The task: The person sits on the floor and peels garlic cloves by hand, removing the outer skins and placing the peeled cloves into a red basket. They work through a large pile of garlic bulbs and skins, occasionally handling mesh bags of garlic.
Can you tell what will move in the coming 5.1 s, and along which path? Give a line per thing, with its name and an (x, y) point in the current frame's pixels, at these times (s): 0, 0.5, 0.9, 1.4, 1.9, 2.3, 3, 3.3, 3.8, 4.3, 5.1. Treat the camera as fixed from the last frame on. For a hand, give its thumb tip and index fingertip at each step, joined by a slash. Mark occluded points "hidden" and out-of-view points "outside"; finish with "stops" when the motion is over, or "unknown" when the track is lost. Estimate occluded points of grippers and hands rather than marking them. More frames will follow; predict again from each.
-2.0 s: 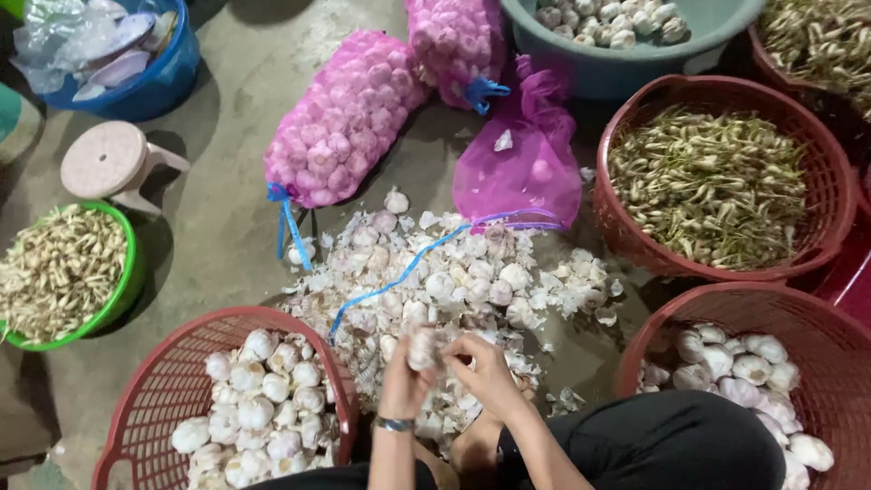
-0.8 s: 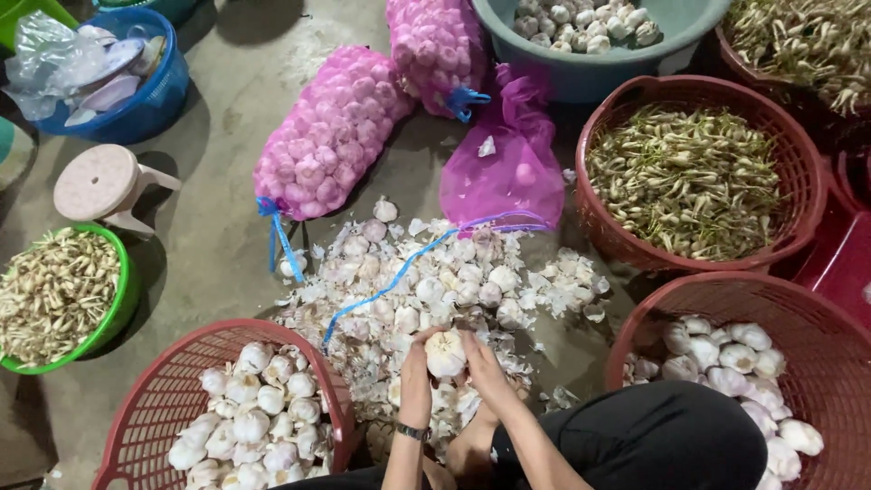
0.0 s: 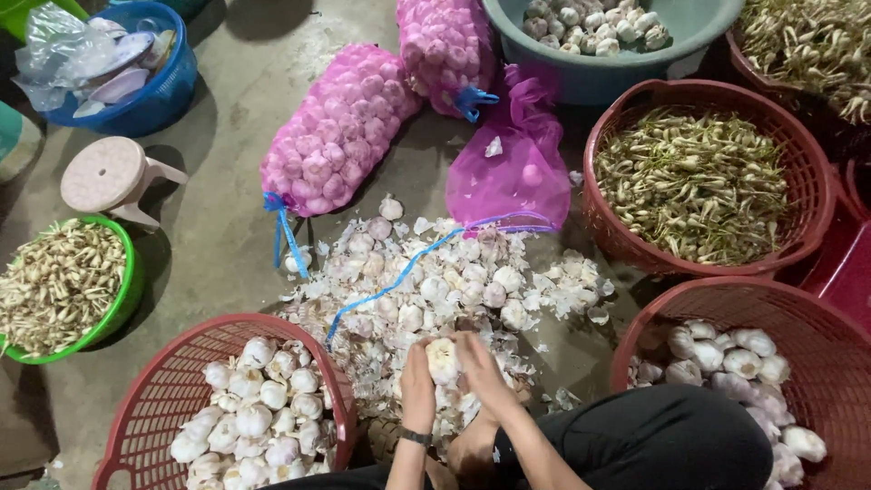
large cream garlic bulb: (442, 359) (458, 364) (449, 365) (466, 366) (473, 362) (482, 354) hidden hidden hidden hidden hidden
purple-tinged garlic bulb: hidden hidden hidden hidden hidden hidden (442, 361) (446, 353) (458, 356) (462, 382) (461, 375)
left hand: (418, 348)/(433, 339) (453, 376)/(444, 334) (431, 356)/(443, 333) (443, 365)/(448, 354) (463, 373)/(462, 384) (438, 383)/(431, 370) (420, 353)/(441, 358) (440, 366)/(440, 332) (460, 392)/(449, 341) (435, 361)/(439, 343) (477, 401)/(452, 340)
right hand: (459, 342)/(460, 331) (479, 341)/(468, 339) (472, 341)/(486, 353) (475, 337)/(457, 344) (485, 336)/(475, 341) (506, 327)/(480, 336) (445, 388)/(438, 339) (457, 374)/(451, 333) (472, 361)/(470, 359) (464, 355)/(457, 348) (463, 363)/(456, 364)

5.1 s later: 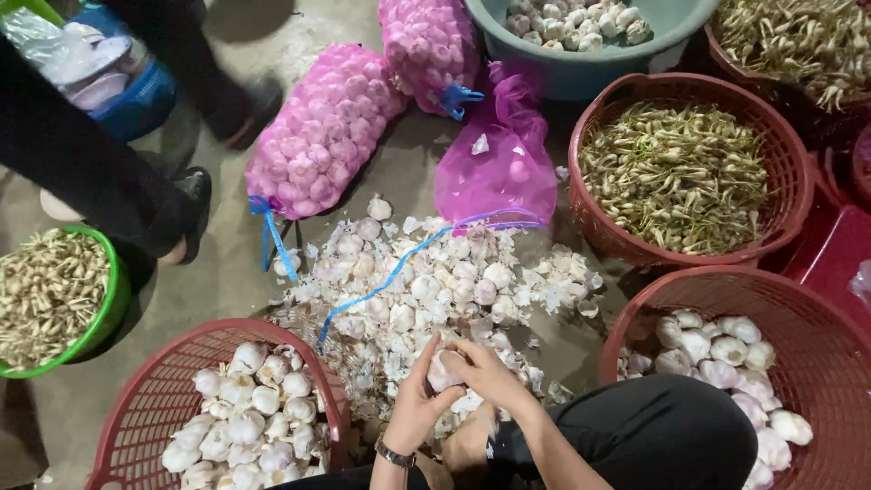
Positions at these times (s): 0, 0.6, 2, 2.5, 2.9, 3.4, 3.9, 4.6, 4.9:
purple-tinged garlic bulb: (446, 370) (448, 361) (466, 356) (804, 409) stops
white garlic bulb: hidden hidden hidden hidden (410, 349) (452, 370) (444, 386) (458, 366) (455, 372)
left hand: (463, 395)/(437, 336) (456, 381)/(440, 344) (456, 373)/(454, 335) (408, 338)/(398, 305) (415, 360)/(406, 339) (437, 372)/(441, 356) (423, 362)/(449, 366) (450, 375)/(433, 337) (443, 375)/(446, 346)
right hand: (448, 358)/(442, 359) (463, 343)/(457, 343) (474, 332)/(461, 337) (637, 308)/(614, 293) (466, 359)/(463, 337) (462, 357)/(452, 350) (453, 363)/(441, 361) (454, 369)/(458, 351) (480, 345)/(478, 367)

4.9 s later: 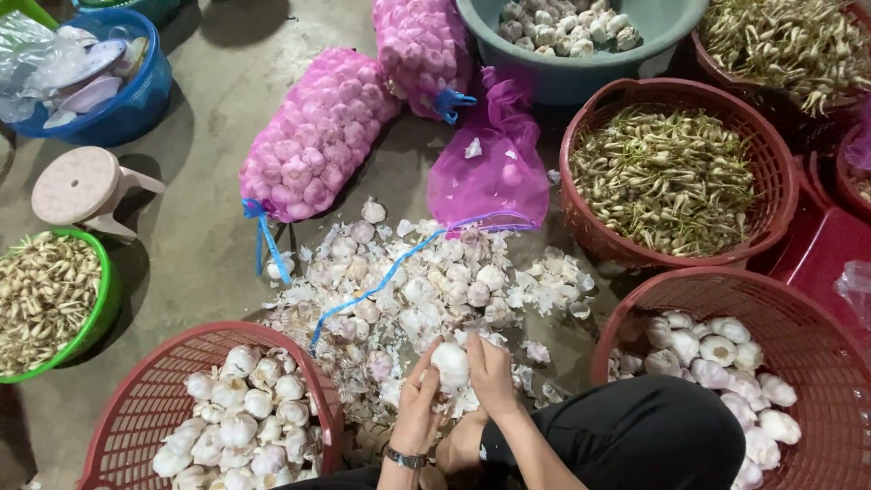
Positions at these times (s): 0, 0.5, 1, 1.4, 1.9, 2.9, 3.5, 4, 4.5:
white garlic bulb: (449, 365) (427, 363) (425, 369) (379, 366) (296, 400) hidden hidden hidden hidden
left hand: (437, 368)/(440, 341) (410, 363)/(426, 344) (400, 362)/(431, 353) (367, 359)/(393, 350) (303, 374)/(304, 367) (413, 347)/(422, 345) (445, 380)/(431, 345) (403, 363)/(433, 357) (373, 349)/(380, 369)
right hand: (473, 339)/(471, 361) (436, 375)/(437, 359) (447, 369)/(446, 362) (421, 382)/(417, 358) (433, 362)/(433, 358) (436, 353)/(435, 341) (446, 357)/(441, 346) (451, 349)/(445, 365) (435, 364)/(440, 345)

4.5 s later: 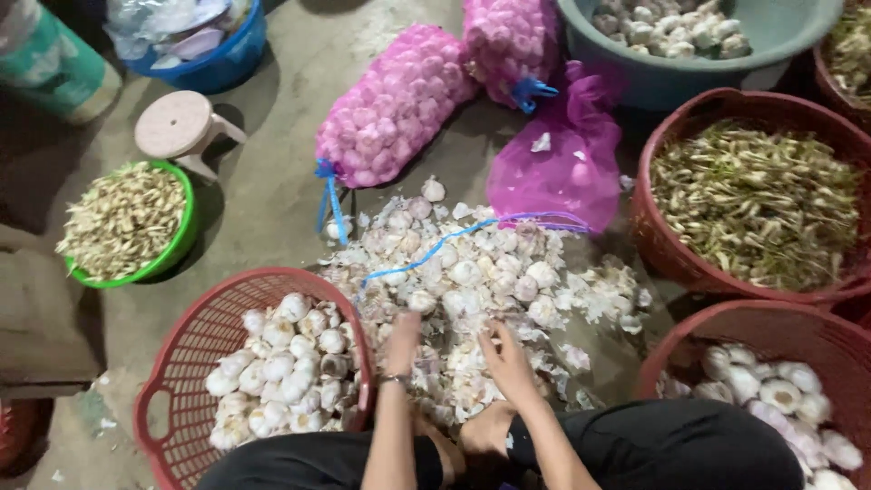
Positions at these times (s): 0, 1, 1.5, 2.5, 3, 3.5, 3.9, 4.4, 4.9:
large white garlic bulb: hidden hidden hidden (447, 336) (453, 337) (468, 336) (493, 360) (496, 373) (496, 371)
left hand: (418, 312)/(422, 332) (485, 370)/(468, 322) (473, 367)/(466, 321) (461, 337)/(438, 331) (468, 335)/(446, 326) (448, 316)/(469, 316) (467, 354)/(473, 329) (474, 356)/(490, 356) (468, 349)/(495, 334)
right hand: (481, 337)/(487, 320) (492, 339)/(478, 325) (482, 359)/(470, 336) unknown

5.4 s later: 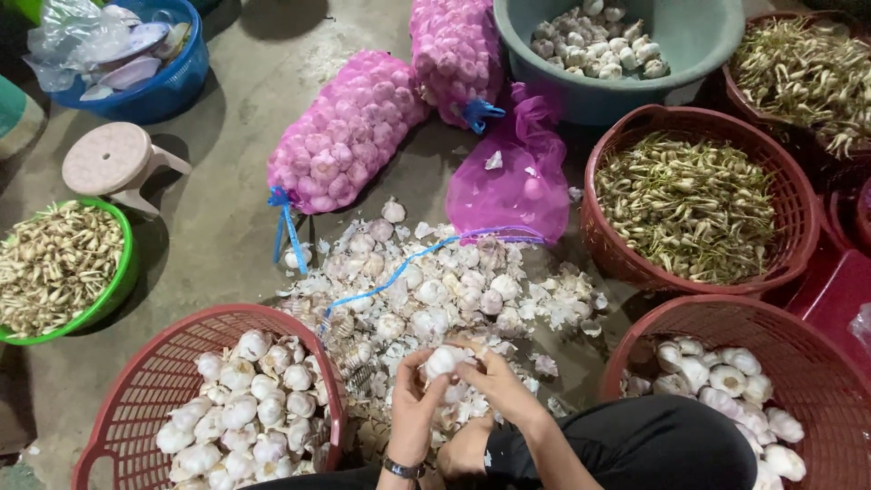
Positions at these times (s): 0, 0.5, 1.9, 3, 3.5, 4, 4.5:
large white garlic bulb: (448, 365) (437, 370) (775, 431) stops
pale purple garlic bulb: hidden hidden hidden hidden hidden (432, 354) (457, 358)
left hand: (443, 380)/(431, 352) (415, 362)/(428, 352) (398, 364)/(386, 341) (433, 354)/(450, 336) (370, 343)/(366, 324) (412, 334)/(433, 344) (443, 347)/(450, 326)
right hand: (458, 369)/(450, 342) (459, 361)/(446, 360) (500, 327)/(483, 318) (466, 344)/(461, 355) (473, 345)/(471, 350) (455, 348)/(457, 342) (474, 341)/(470, 337)

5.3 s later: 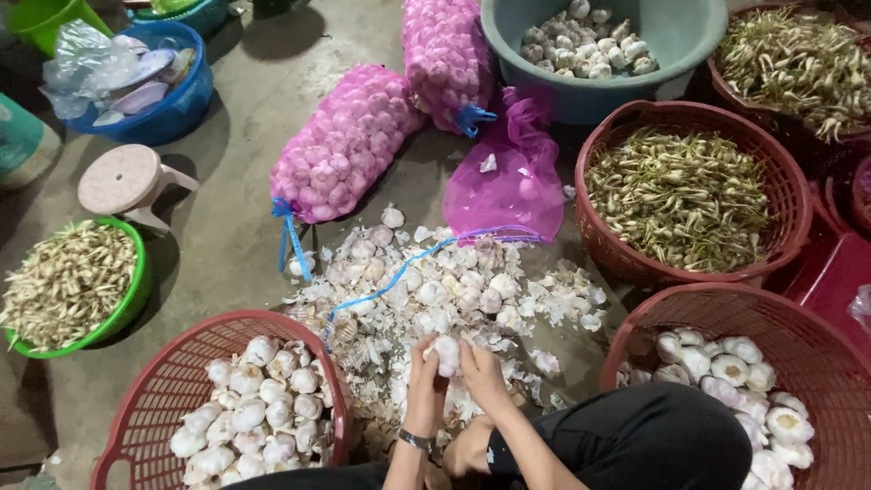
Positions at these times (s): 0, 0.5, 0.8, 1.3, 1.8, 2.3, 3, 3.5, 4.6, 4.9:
pale purple garlic bulb: (444, 355) (114, 447) hidden hidden hidden hidden hidden hidden hidden hidden
split cream garlic bulb: hidden hidden hidden hidden hidden (458, 332) (471, 319) (551, 83) hidden hidden
left hand: (436, 352)/(439, 332) (110, 465)/(88, 426) (260, 404)/(251, 400) (453, 358)/(453, 352) (464, 365)/(468, 344) (447, 313)/(453, 314) (460, 348)/(453, 361) (419, 341)/(419, 321) (446, 327)/(450, 301) (444, 331)/(442, 305)
right hand: (460, 346)/(458, 367) (509, 404)/(523, 404) (507, 446)/(509, 440) (472, 358)/(468, 348) (473, 340)/(473, 332) (460, 335)/(470, 325) (476, 326)/(475, 308) (571, 158)/(559, 151) (467, 308)/(455, 305) (455, 324)/(448, 306)

